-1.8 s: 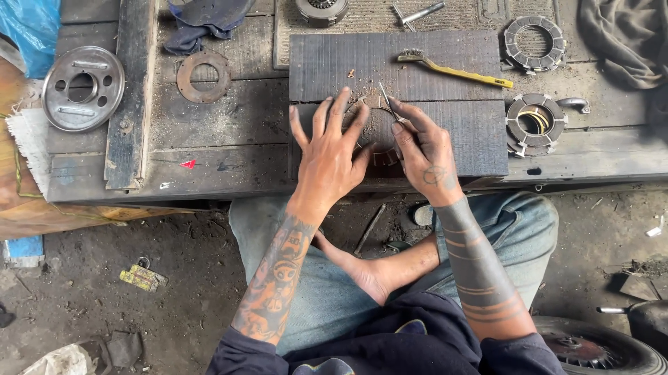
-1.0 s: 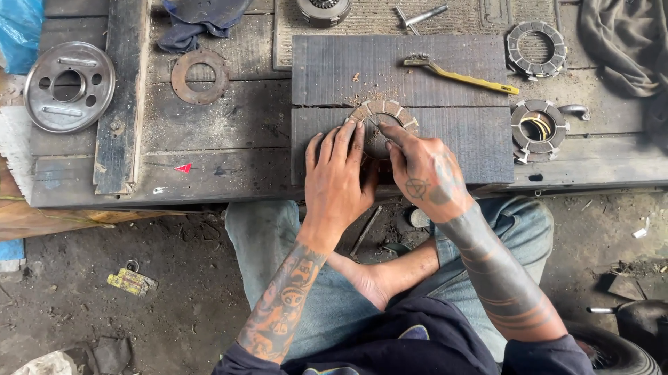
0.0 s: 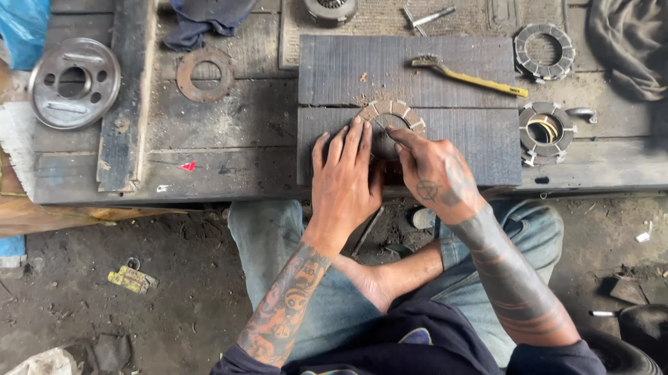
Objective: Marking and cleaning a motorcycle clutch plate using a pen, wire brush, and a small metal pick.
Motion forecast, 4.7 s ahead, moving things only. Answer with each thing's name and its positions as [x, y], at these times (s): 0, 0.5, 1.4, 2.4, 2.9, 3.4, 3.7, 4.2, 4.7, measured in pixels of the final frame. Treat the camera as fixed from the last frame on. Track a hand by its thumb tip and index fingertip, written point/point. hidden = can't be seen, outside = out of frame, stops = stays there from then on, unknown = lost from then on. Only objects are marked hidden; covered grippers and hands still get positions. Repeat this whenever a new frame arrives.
small metal pick: [387, 131] [383, 125] [390, 119] [410, 124] [388, 135] [386, 135] [379, 123] [385, 134] [382, 128]
left hand: [380, 164]/[368, 124] [381, 168]/[368, 124] [377, 168]/[366, 123] [374, 134]/[362, 99] [384, 163]/[365, 123] stops
right hand: [405, 150]/[392, 139] [400, 144]/[384, 131] [396, 138]/[389, 122] [413, 138]/[405, 121] [399, 152]/[391, 138] [403, 151]/[389, 139] [397, 142]/[384, 126] [400, 150]/[390, 135] [394, 146]/[387, 133]

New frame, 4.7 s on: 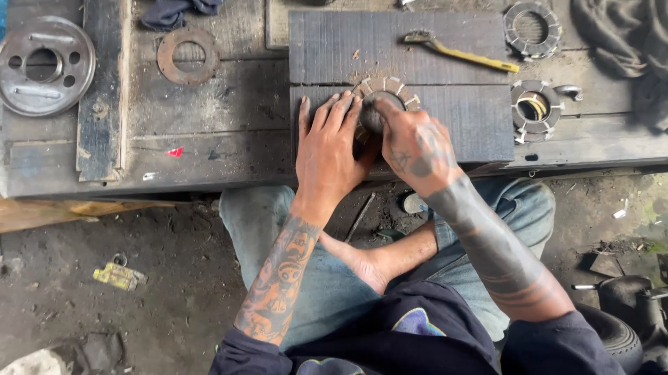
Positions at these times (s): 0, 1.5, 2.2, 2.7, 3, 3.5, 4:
small metal pick: [376, 104] [388, 98] [419, 95] [394, 105] [391, 109] [386, 107] [386, 108]
left hand: [376, 143]/[357, 101] [373, 144]/[359, 94] [387, 142]/[365, 116] [391, 154]/[368, 101] [374, 156]/[366, 99] stops
right hand: [389, 122]/[381, 110] [400, 117]/[389, 100] [419, 115]/[413, 89] [404, 124]/[391, 107] [400, 122]/[387, 111] stops

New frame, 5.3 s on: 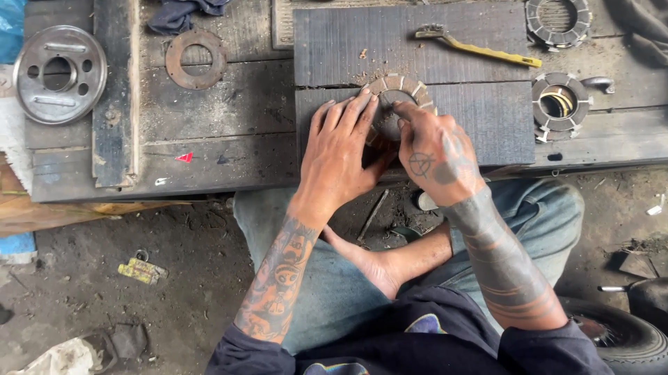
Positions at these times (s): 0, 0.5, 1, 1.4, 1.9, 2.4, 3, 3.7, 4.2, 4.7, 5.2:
brown segmented clutch plate: [396, 111] [385, 115] [391, 111] [384, 112] [386, 128] [394, 134] [397, 126] [398, 124] [395, 126] stops
small metal pick: [394, 108] [386, 107] [380, 98] [379, 96] [393, 103] [407, 123] [402, 125] [402, 123] [395, 115] [393, 108] [412, 106]
left hand: [388, 158]/[373, 99] [400, 144]/[366, 104] [395, 146]/[371, 102] [390, 148]/[366, 101] [401, 154]/[372, 116] [397, 166]/[376, 119] [398, 162]/[375, 110] [397, 161]/[377, 109] [391, 160]/[375, 112] [389, 158]/[374, 110] [389, 159]/[385, 99]
right hand: [410, 124]/[397, 110] [409, 123]/[393, 108] [404, 116]/[391, 105] [398, 112]/[385, 98] [399, 115]/[388, 102] [418, 141]/[411, 123] [417, 141]/[405, 130] [415, 140]/[403, 129] [413, 133]/[400, 118] [407, 126]/[398, 111] [421, 124]/[412, 109]

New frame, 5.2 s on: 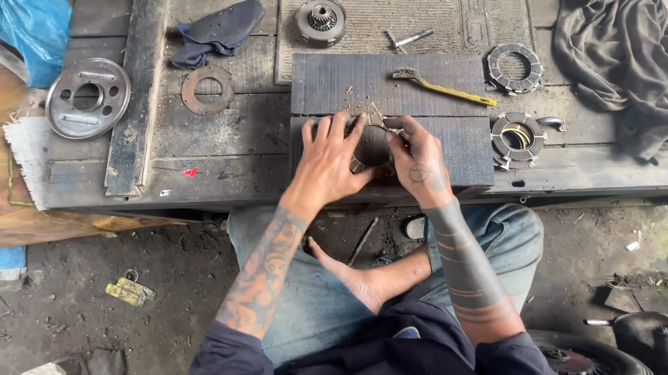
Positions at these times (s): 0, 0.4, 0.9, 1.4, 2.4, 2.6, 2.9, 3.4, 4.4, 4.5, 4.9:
small metal pick: [384, 123] [392, 117] [388, 132] [384, 136] [376, 123] [378, 124] [376, 126] [393, 122] [386, 137] stops
left hand: [368, 171]/[363, 118] [374, 170]/[381, 117] [374, 170]/[361, 121] [375, 168]/[360, 120] [370, 168]/[362, 122] [369, 169]/[362, 123] [368, 168]/[360, 121] [372, 168]/[367, 110] [378, 172]/[364, 123] stops
right hand: [392, 138]/[385, 125] [398, 132]/[391, 124] [394, 144]/[388, 134] [397, 148]/[386, 138] [390, 140]/[378, 135] [391, 139]/[378, 131] [390, 142]/[379, 135] [400, 133]/[391, 126] [398, 153]/[388, 143] stops

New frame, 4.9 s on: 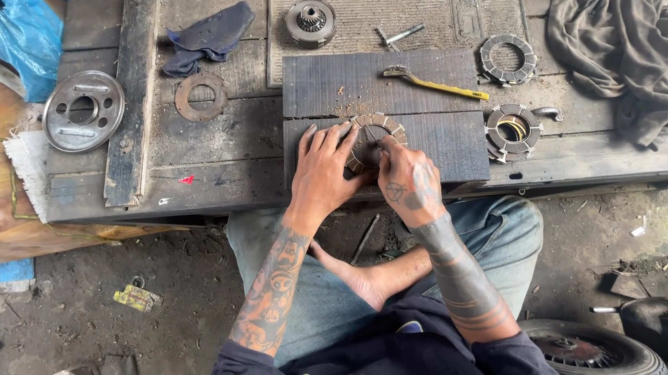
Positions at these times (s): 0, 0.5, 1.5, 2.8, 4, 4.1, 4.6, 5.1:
small metal pick: [377, 143] [377, 139] [396, 135] [378, 139] [377, 139] [377, 138] [373, 128] [393, 125]
left hand: [372, 176]/[355, 128] [372, 173]/[355, 128] [380, 173]/[371, 126] [373, 176]/[355, 133] [378, 179]/[364, 130] [378, 180]/[364, 129] [375, 178]/[364, 132] [382, 187]/[382, 129]
right hand: [390, 158]/[380, 148] [389, 153]/[377, 146] [404, 149]/[397, 139] [389, 155]/[379, 141] [391, 156]/[379, 143] [392, 154]/[380, 140] [390, 141]/[377, 126] [401, 141]/[393, 122]

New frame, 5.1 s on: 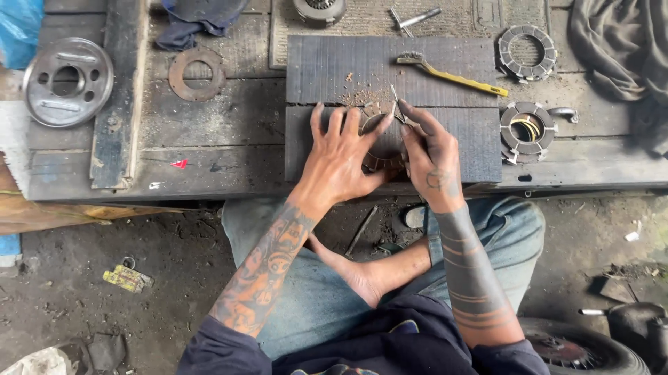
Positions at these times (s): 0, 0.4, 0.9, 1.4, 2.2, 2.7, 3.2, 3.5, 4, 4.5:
small metal pick: [401, 110] [392, 122] [385, 123] [385, 118] [385, 125] [386, 123] [378, 115] [377, 113] [401, 123] [408, 121]
left hand: [384, 175]/[387, 113] [387, 170]/[364, 111] [388, 168]/[364, 113] [386, 167]/[366, 112] [387, 168]/[367, 113] [392, 165]/[370, 111] [378, 164]/[368, 114] [377, 167]/[369, 115] [380, 169]/[378, 100] [379, 167]/[384, 119]
right hand: [408, 129]/[401, 107] [405, 143]/[394, 124] [398, 140]/[388, 129] [401, 137]/[387, 122] [401, 141]/[389, 125] [406, 141]/[391, 124] [394, 133]/[384, 118] [393, 130]/[381, 115] [407, 135]/[397, 118] [411, 134]/[405, 115]

